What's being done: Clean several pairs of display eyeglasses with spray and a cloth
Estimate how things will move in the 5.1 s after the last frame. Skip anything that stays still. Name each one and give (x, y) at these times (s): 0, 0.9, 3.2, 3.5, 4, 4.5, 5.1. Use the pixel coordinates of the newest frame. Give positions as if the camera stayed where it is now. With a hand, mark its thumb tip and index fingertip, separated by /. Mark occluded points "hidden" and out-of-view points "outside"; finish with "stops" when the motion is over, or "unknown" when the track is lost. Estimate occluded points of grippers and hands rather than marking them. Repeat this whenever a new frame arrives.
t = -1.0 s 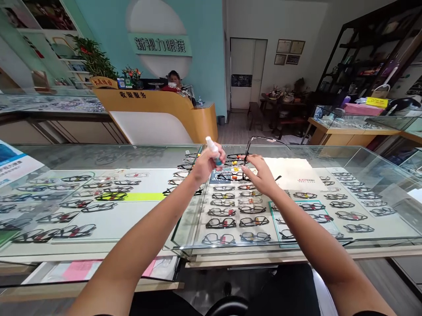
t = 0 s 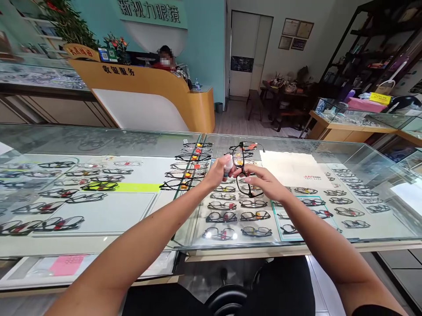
black-framed eyeglasses: (242, 169) (260, 153) (304, 133) (308, 133) (312, 134) (310, 133) (308, 132)
small white spray bottle: (228, 167) (201, 144) (108, 179) stops
wood-edged counter drawer: (82, 271) (82, 271) (91, 264) (97, 262) (107, 259) stops
left hand: (231, 154)/(231, 171) (209, 143)/(209, 148) (128, 227)/(86, 216) unknown
right hand: (243, 179)/(235, 179) (259, 158)/(250, 155) (301, 135)/(293, 130) (304, 134)/(297, 129) (307, 134)/(301, 129) (302, 134)/(296, 133) (299, 135)/(293, 130)

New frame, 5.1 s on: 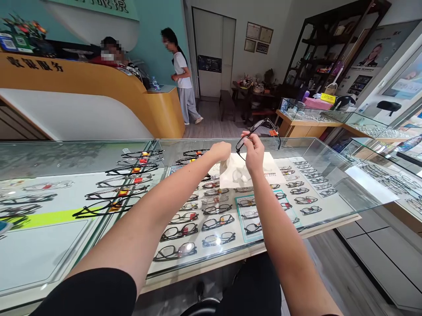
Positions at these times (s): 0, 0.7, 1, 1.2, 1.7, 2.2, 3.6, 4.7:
black-framed eyeglasses: (253, 134) (257, 133) (254, 135) (235, 138) (194, 169) (185, 179) (178, 188) (181, 192)
cream cleaning cloth: (244, 172) (232, 169) (189, 174) (154, 200) (167, 202) (157, 193) (172, 178) (169, 190)
left hand: (229, 156)/(229, 155) (227, 148)/(222, 153) (200, 130)/(186, 145) (173, 137)/(158, 156) (154, 159)/(162, 172) (148, 157)/(156, 170) (173, 171)/(171, 180) (174, 184)/(178, 187)
right hand: (244, 138)/(241, 134) (250, 137)/(246, 134) (249, 138)/(244, 135) (234, 144)/(225, 139) (195, 175)/(187, 176) (181, 182)/(178, 188) (170, 197)/(184, 202) (176, 195)/(177, 207)

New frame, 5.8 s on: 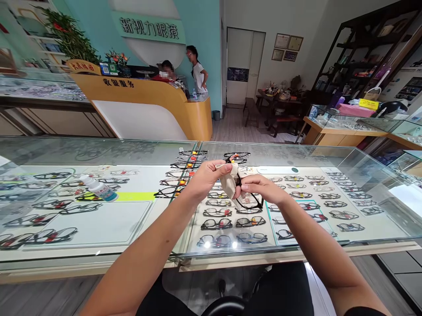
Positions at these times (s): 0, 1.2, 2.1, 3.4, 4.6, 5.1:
black-framed eyeglasses: (240, 183) (249, 133) (244, 130) (229, 136) (245, 105) (231, 107)
cream cleaning cloth: (229, 180) (231, 126) (224, 133) (215, 124) (227, 144) (229, 148)
left hand: (235, 165)/(230, 175) (239, 112)/(236, 124) (231, 116)/(227, 119) (209, 95)/(217, 114) (227, 113)/(232, 133) (246, 121)/(235, 135)
right hand: (238, 187)/(236, 199) (247, 126)/(243, 147) (241, 123)/(240, 147) (219, 124)/(222, 155) (251, 98)/(229, 111) (238, 102)/(215, 114)

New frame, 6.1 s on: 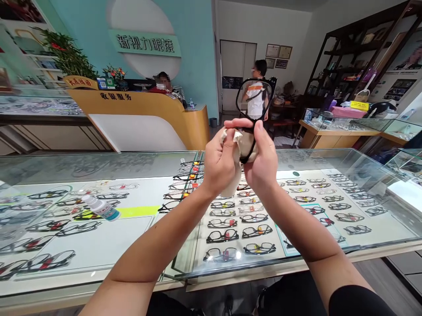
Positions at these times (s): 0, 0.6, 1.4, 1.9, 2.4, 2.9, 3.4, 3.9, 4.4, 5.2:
black-framed eyeglasses: (251, 122) (245, 127) (249, 122) (250, 120) (256, 114) (259, 119) (253, 146) (230, 105) (234, 103) (236, 103)
cream cleaning cloth: (236, 156) (232, 147) (237, 152) (238, 149) (233, 161) (194, 174) (201, 156) (177, 139) (183, 145) (187, 148)
left hand: (238, 127)/(245, 132) (242, 130)/(241, 130) (236, 126)/(245, 127) (255, 145)/(250, 123) (243, 127)/(245, 139) (217, 110)/(193, 137) (244, 170)/(232, 114) (216, 129)/(178, 82) (216, 130)/(190, 88) (221, 123)/(200, 93)
right hand: (260, 116)/(228, 121) (247, 123)/(220, 125) (255, 118)/(224, 123) (240, 124)/(221, 117) (262, 111)/(234, 117) (274, 103)/(246, 130) (253, 139)/(249, 168) (251, 142)/(266, 92) (254, 129)/(267, 91) (261, 125)/(269, 91)

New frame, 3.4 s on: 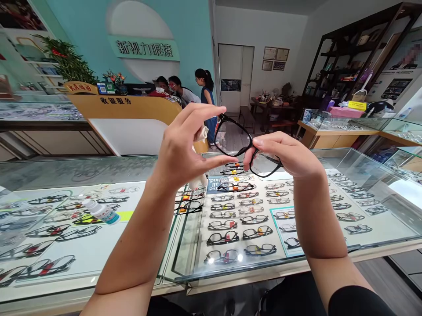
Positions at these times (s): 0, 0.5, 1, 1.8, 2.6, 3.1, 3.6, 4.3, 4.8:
black-framed eyeglasses: (249, 147) (225, 109) (230, 107) (232, 106) (234, 107) (233, 107) (233, 108) (231, 109) (232, 113)
cream cleaning cloth: (199, 158) (175, 143) (181, 148) (185, 151) (189, 152) (189, 153) (190, 154) (184, 144) (186, 141)
left hand: (241, 171)/(228, 116) (212, 132)/(176, 88) (213, 133)/(187, 93) (218, 126)/(197, 97) (225, 125)/(200, 99) (223, 129)/(200, 101) (221, 128)/(201, 102) (220, 127)/(192, 95) (228, 131)/(194, 100)
right hand: (249, 141)/(246, 169) (247, 144)/(260, 95) (250, 131)/(261, 94) (256, 127)/(264, 94) (257, 126)/(265, 91) (257, 127)/(267, 88) (254, 127)/(266, 90) (252, 131)/(259, 97) (254, 131)/(255, 105)

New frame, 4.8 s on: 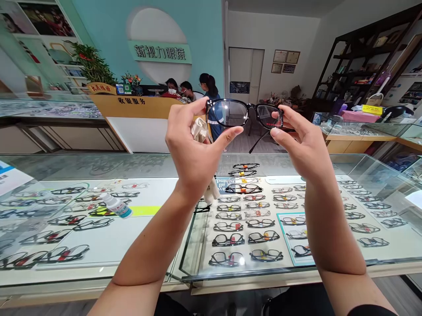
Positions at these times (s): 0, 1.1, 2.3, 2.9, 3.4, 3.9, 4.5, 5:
black-framed eyeglasses: (249, 113) (251, 116) (247, 108) (242, 114) (246, 117) (250, 118) (240, 162) (243, 164)
cream cleaning cloth: (203, 140) (205, 142) (201, 137) (207, 139) (207, 141) (211, 142) (211, 177) (217, 177)
left hand: (245, 131)/(212, 100) (247, 131)/(218, 103) (235, 136)/(206, 87) (238, 134)/(197, 98) (236, 140)/(207, 99) (241, 139)/(207, 97) (236, 179)/(207, 149) (241, 179)/(219, 154)
right hand: (269, 132)/(270, 106) (269, 133)/(273, 111) (264, 129)/(280, 92) (261, 129)/(272, 95) (272, 120)/(275, 93) (292, 114)/(282, 101) (272, 159)/(267, 154) (268, 160)/(264, 158)

